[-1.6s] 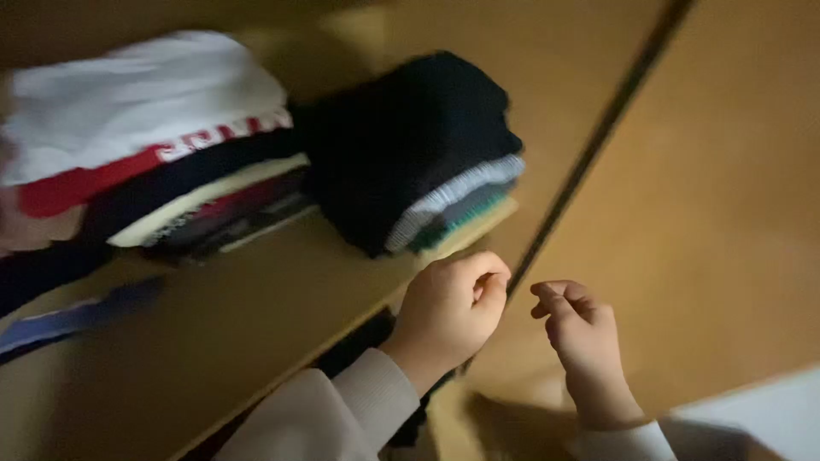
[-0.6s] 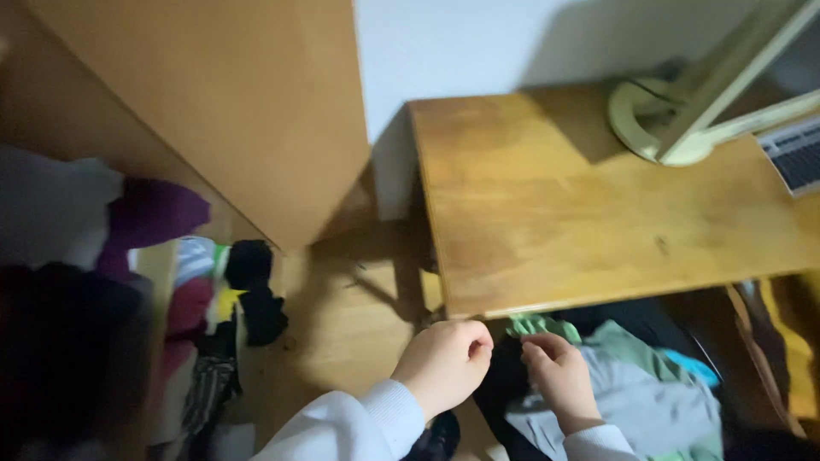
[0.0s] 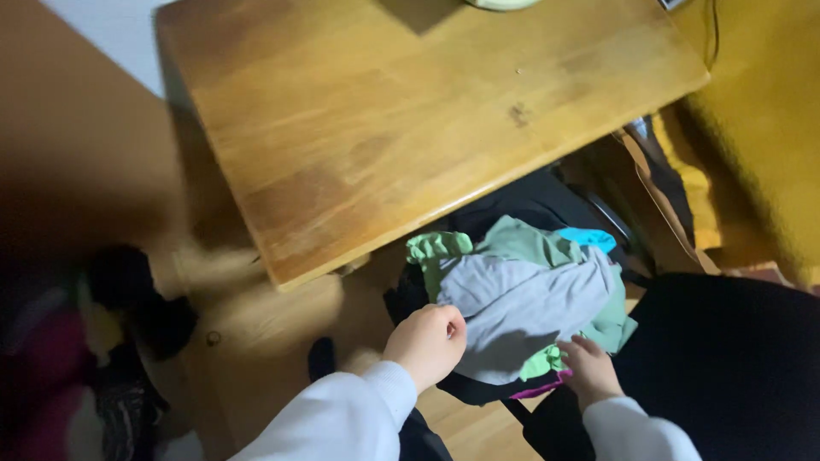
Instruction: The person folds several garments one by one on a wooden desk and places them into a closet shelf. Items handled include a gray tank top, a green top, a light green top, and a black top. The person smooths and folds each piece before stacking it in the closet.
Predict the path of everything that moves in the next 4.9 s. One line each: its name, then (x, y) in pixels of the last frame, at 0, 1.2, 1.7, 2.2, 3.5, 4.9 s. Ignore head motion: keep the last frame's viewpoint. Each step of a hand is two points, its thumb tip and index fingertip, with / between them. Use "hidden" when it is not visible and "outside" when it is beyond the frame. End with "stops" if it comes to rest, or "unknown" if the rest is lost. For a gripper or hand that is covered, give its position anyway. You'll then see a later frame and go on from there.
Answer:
gray tank top: (519, 305) (479, 355) (352, 353) (194, 234) outside hidden
left hand: (453, 330)/(459, 342) (527, 330)/(480, 347) (282, 415)/(270, 301) outside unknown
right hand: (559, 342)/(571, 337) (540, 321)/(615, 189) (306, 360)/(317, 392) unknown

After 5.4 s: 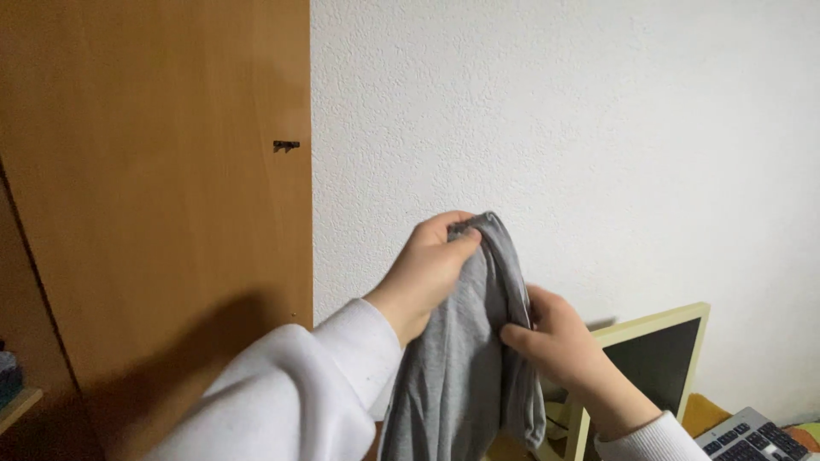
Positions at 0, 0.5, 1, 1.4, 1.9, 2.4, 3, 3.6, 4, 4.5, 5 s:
gray tank top: (461, 352) (476, 293) (490, 292) (483, 308) (478, 350) outside outside outside outside outside outside
left hand: (479, 230)/(488, 227) (372, 142)/(374, 129) (378, 193)/(388, 194) (396, 211)/(397, 204) (390, 286)/(394, 286) (384, 409)/(394, 417) outside outside (400, 437)/(400, 428) outside outside
right hand: (510, 335)/(510, 323) (614, 276)/(603, 280) (604, 231)/(608, 238) (585, 255)/(571, 238) (591, 335)/(569, 332) outside outside outside outside outside outside

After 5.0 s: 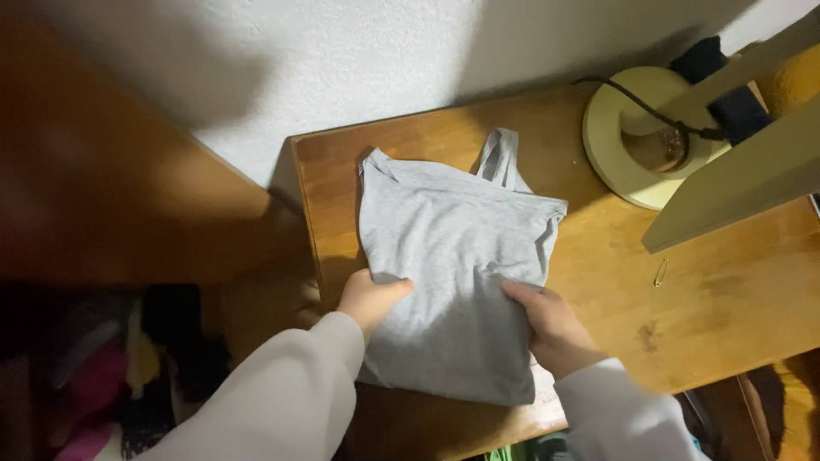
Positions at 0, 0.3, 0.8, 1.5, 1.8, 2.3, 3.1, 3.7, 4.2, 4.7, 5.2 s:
gray tank top: (455, 282) (459, 302) (464, 375) (445, 313) (442, 310) (439, 310) (439, 307) (413, 341) (233, 424) outside hidden
left hand: (423, 290)/(398, 287) (427, 318)/(410, 299) (378, 384)/(357, 329) (376, 295)/(367, 264) (361, 337)/(343, 293) (418, 308)/(422, 267) (398, 317)/(340, 273) (353, 348)/(350, 333) outside/(136, 435) outside unknown
right hand: (499, 280)/(503, 284) (516, 304)/(507, 300) (564, 376)/(540, 357) (534, 295)/(526, 280) (527, 343)/(532, 313) (458, 293)/(463, 253) (492, 311)/(543, 288) (456, 345)/(468, 324) (313, 387)/(301, 367) outside unknown

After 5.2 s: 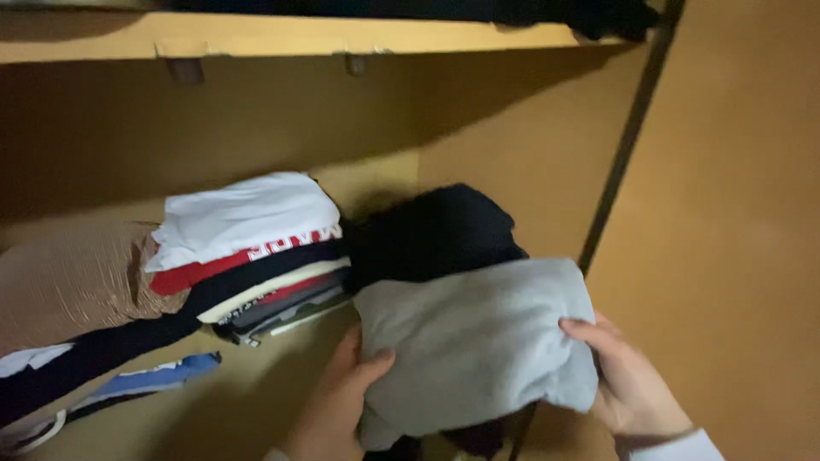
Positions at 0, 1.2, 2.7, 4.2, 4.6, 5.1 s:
gray tank top: (474, 346) (425, 230) (426, 241) (475, 240) hidden hidden
left hand: (388, 343)/(368, 317) (372, 256)/(346, 254) (401, 267)/(384, 249) outside outside unknown
right hand: (559, 326)/(542, 305) (473, 203)/(467, 184) (471, 231)/(472, 213) outside outside unknown

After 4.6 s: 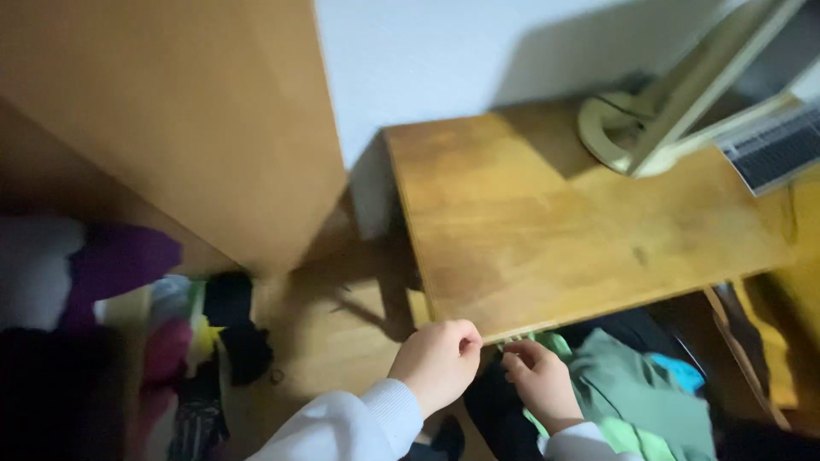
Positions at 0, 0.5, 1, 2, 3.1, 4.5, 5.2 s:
sage green top with smocked band: (634, 391) (634, 391) (634, 391) (675, 395) (566, 298) (445, 268) (383, 261)
left hand: (469, 345)/(476, 354) (572, 391)/(576, 399) (583, 395)/(587, 397) (720, 377)/(701, 352) (572, 237)/(595, 256) (421, 76)/(439, 141) (215, 14)/(261, 40)
right hand: (508, 358)/(502, 352) (615, 447)/(614, 429) (621, 407)/(607, 367) (764, 386)/(752, 382) (704, 364)/(615, 282) (594, 222)/(571, 206) (508, 261)/(496, 218)

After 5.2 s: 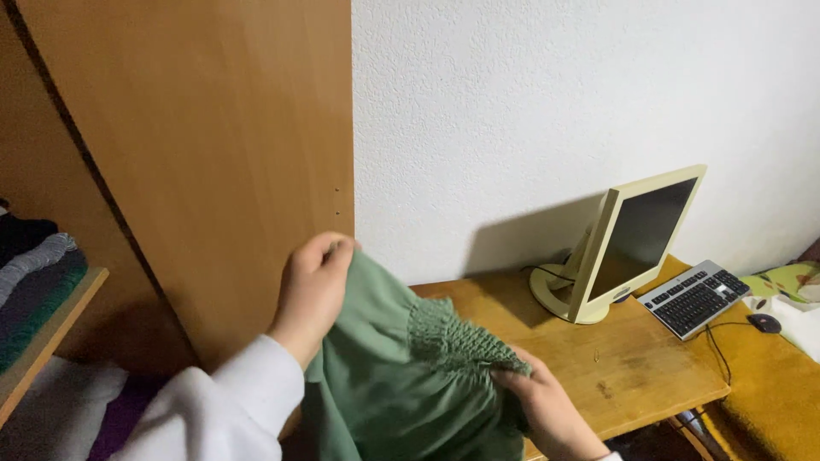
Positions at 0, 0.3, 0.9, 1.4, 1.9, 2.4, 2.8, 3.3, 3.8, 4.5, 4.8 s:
sage green top with smocked band: (404, 384) (457, 407) (454, 387) (461, 368) (465, 326) (468, 327) (468, 343) (472, 342) (471, 350) (459, 335) (485, 328)
left hand: (347, 244)/(361, 253) (456, 383)/(447, 313) (394, 314)/(410, 313) (346, 303)/(391, 282) (329, 204)/(349, 231) (470, 213)/(444, 235) (479, 228)/(507, 210) (477, 267)/(494, 264) (525, 282)/(509, 269) (440, 237)/(451, 221) (458, 237)/(468, 229)
right hand: (491, 379)/(480, 349) (461, 335)/(453, 306) (529, 363)/(505, 322) (587, 299)/(565, 286) (616, 289)/(612, 241) (514, 211)/(486, 229) (479, 253)/(477, 247) (511, 267)/(491, 253) (503, 362)/(505, 340) (578, 356)/(566, 339) (590, 341)/(579, 342)

